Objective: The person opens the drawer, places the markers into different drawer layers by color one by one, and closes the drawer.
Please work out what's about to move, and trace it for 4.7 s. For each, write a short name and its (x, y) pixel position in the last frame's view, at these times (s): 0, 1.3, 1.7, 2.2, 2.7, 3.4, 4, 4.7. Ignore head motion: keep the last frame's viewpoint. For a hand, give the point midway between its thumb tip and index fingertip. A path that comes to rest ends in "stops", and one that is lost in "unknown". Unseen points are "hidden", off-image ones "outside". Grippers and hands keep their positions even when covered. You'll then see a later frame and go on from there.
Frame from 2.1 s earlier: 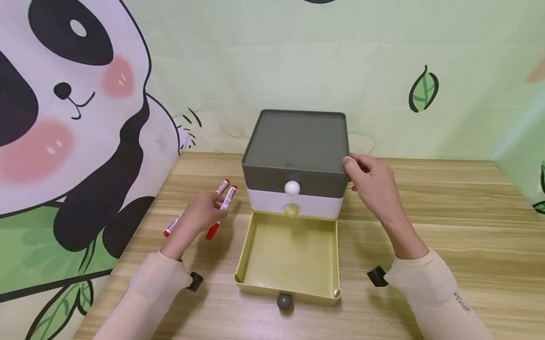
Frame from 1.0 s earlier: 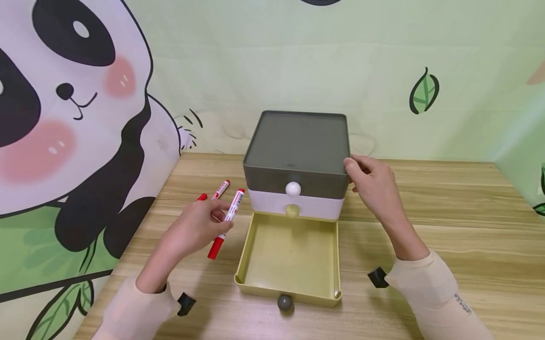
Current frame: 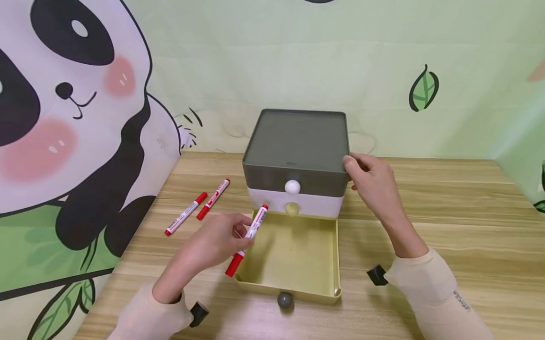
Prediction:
red and white marker: (248, 240) (265, 252) (269, 254) stops
left hand: (252, 231) (260, 232) (250, 220) (228, 206) (210, 198) (199, 195) (194, 199) (194, 205)

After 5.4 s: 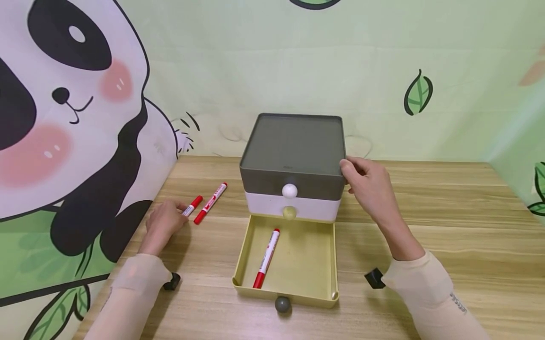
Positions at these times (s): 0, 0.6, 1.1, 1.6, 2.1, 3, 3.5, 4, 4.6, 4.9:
red and white marker: (183, 217) (180, 216) (182, 213) (189, 213) (199, 220) (224, 237) (247, 247) (265, 256) (274, 255) (276, 255)
left hand: (191, 210) (187, 209) (190, 206) (198, 205) (207, 210) (232, 228) (251, 238) (269, 248) (273, 248) (275, 246)

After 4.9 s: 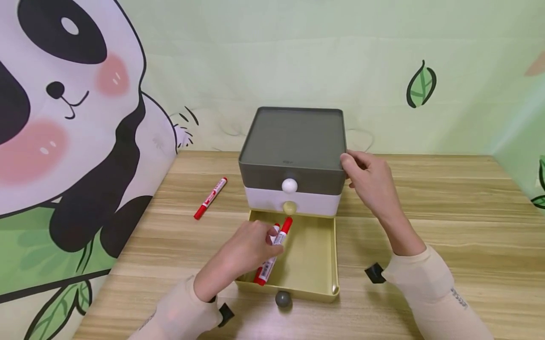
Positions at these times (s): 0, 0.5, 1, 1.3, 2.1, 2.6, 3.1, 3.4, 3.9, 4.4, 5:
red and white marker: (276, 250) (309, 260) stops
left hand: (275, 241) (265, 230) (245, 211) (231, 204) (212, 187) (208, 182) (209, 181) (213, 183) (214, 186) (214, 192) (214, 195)

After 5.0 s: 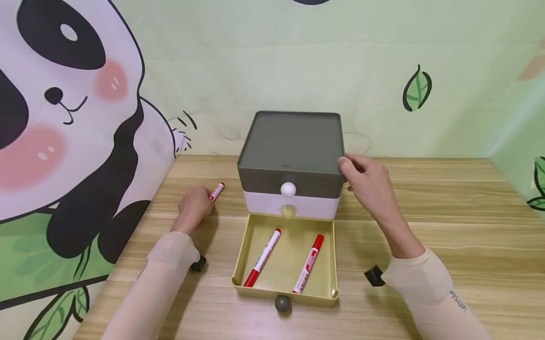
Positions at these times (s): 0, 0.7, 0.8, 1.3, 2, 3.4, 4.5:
red and white marker: (209, 201) (207, 202) (206, 203) (209, 197) (209, 194) (198, 211) (228, 239)
left hand: (212, 199) (212, 196) (212, 196) (214, 193) (214, 188) (208, 204) (235, 232)

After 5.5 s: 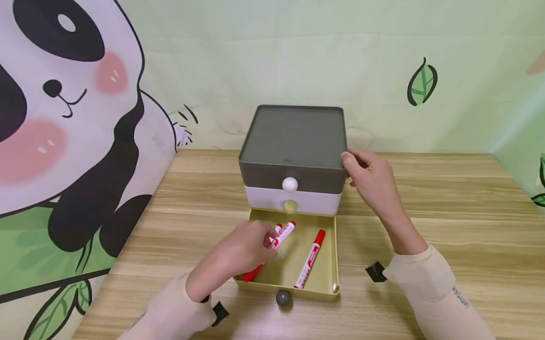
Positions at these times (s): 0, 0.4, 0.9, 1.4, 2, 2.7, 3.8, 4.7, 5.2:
red and white marker: (269, 249) (277, 246) (281, 245) (295, 254) stops
yellow drawer with gray knob: (289, 255) (289, 255) (289, 255) (289, 255) (289, 255) (289, 255) (288, 254) (289, 243) (289, 233)
left hand: (271, 241) (277, 237) (280, 239) (277, 237) (275, 253) (285, 288) (283, 291) (285, 273) (287, 257)

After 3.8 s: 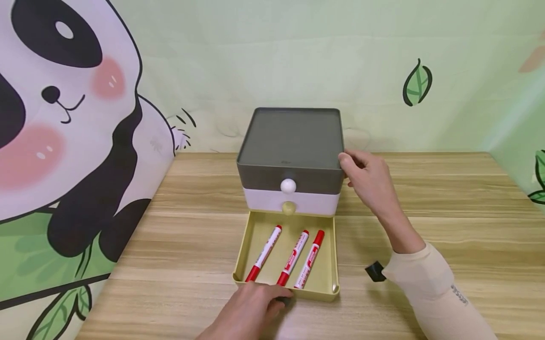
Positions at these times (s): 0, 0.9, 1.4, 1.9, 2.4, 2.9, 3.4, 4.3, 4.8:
yellow drawer with gray knob: (288, 256) (289, 244) (289, 234) (290, 229) (291, 225) (291, 224) stops
left hand: (283, 292) (285, 274) (286, 259) (289, 245) (289, 237) (290, 230) (290, 224) stops

